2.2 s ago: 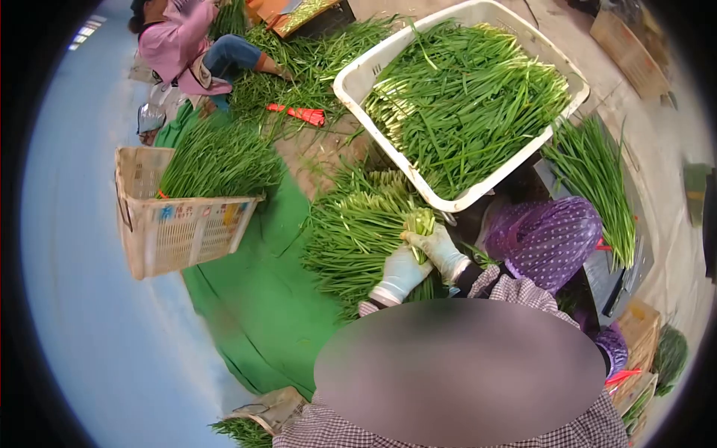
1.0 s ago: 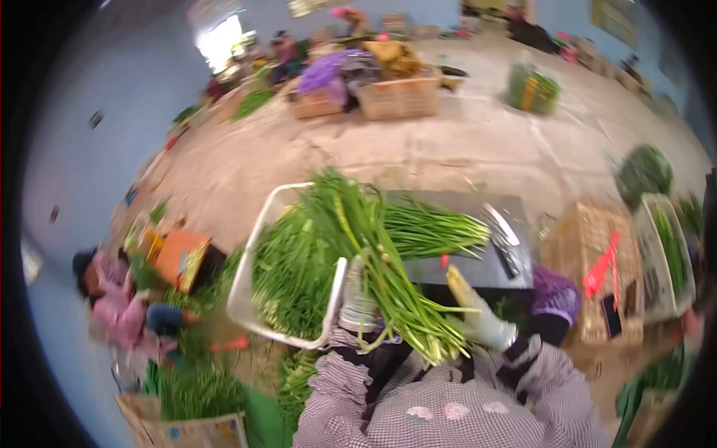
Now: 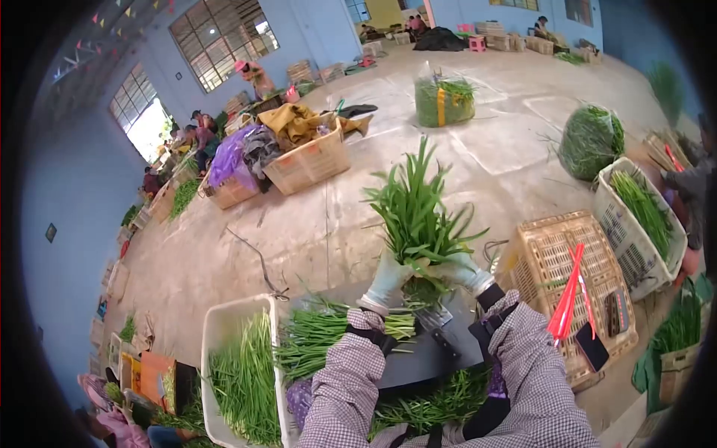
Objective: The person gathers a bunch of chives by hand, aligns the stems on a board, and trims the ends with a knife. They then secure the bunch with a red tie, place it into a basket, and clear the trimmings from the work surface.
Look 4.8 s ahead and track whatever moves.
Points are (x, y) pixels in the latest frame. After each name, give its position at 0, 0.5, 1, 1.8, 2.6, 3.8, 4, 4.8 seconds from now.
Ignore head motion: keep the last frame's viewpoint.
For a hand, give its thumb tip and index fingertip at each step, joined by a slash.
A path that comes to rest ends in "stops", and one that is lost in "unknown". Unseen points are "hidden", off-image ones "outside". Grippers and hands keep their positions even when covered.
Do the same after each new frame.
bunch of green chives: (423, 235) (436, 222) (450, 216) (494, 365) outside outside stops
left hand: (429, 260)/(415, 230) (417, 255)/(393, 212) (350, 366)/(353, 351) (432, 409)/(435, 387) outside outside/(233, 442) outside/(235, 442) outside
right hand: (422, 276)/(417, 254) (432, 202)/(427, 197) (444, 204)/(443, 196) (491, 345)/(484, 333) outside/(294, 444) (387, 443)/(385, 428) outside/(350, 444) outside/(373, 443)

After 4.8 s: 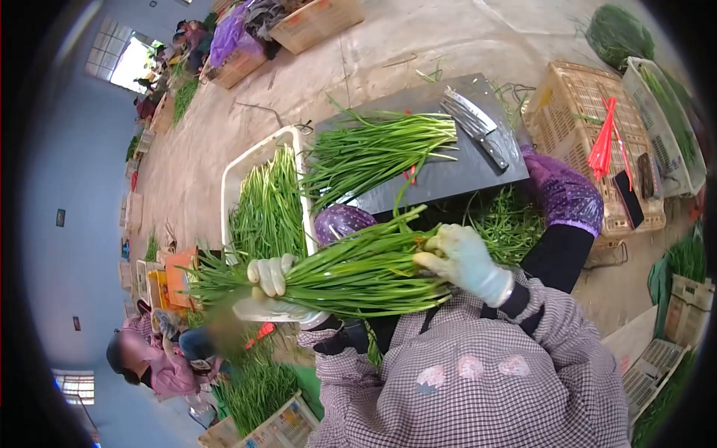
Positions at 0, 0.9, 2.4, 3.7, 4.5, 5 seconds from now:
bunch of green chives: (336, 278) (335, 292) (337, 292) (336, 283) (322, 284) (328, 276)
left hand: (257, 285)/(255, 281) (253, 315)/(250, 309) (243, 308)/(252, 299) (266, 293)/(267, 288) (257, 294)/(258, 286) (263, 287)/(264, 278)
right hand: (418, 262)/(430, 251) (417, 256)/(403, 248) (452, 204)/(442, 206) (438, 236)/(428, 240) (390, 225)/(394, 221) (410, 273)/(415, 262)

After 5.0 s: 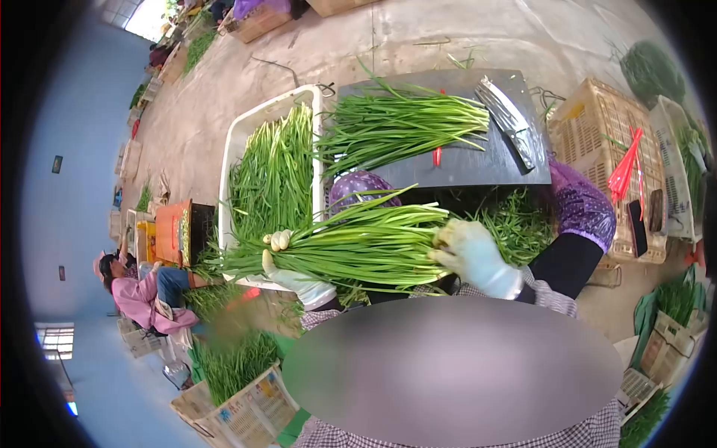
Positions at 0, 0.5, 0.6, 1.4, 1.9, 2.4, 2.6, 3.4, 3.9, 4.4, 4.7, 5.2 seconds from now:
bunch of green chives: (339, 249) (338, 252) (341, 250) (353, 244) (332, 250) (327, 253) (331, 255) (318, 259) (305, 261) (348, 253) (346, 250) (346, 241)
left hand: (266, 252)/(268, 242) (264, 257)/(265, 246) (266, 255)/(268, 247) (275, 250)/(278, 242) (262, 245)/(265, 233) (261, 243)/(272, 241) (262, 249)/(270, 248) (256, 256)/(251, 226) (258, 256)/(254, 226) (275, 248)/(273, 236) (270, 244)/(270, 229) (275, 246)/(274, 234)
right hand: (431, 258)/(437, 247) (450, 227)/(454, 227) (462, 232)/(465, 233) (626, 169)/(612, 167) (446, 211)/(437, 216) (443, 238)/(437, 241) (503, 248)/(504, 256) (381, 225)/(388, 224) (353, 236)/(352, 229) (490, 219)/(486, 218) (418, 246)/(408, 229) (494, 207)/(483, 208)

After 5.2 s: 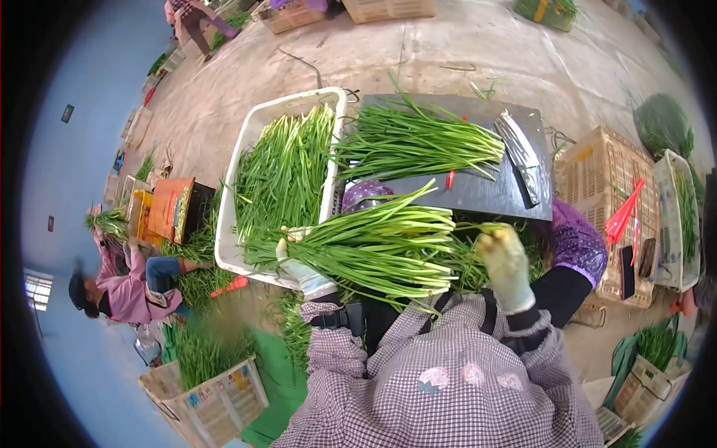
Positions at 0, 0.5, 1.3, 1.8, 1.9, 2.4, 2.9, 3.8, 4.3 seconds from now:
left hand: (282, 239)/(283, 227) (282, 238)/(288, 228) (277, 236)/(282, 226) (279, 238)/(281, 228) (278, 242)/(278, 231) (283, 244)/(291, 232) (282, 245)/(287, 241) (278, 240)/(284, 236) (278, 241)/(280, 229)
right hand: (502, 234)/(492, 234) (407, 230)/(408, 223) (407, 229)/(405, 219) (451, 248)/(448, 228) (484, 247)/(479, 236) (463, 265)/(466, 241) (479, 242)/(476, 246) (444, 238)/(448, 221) (494, 263)/(497, 254)

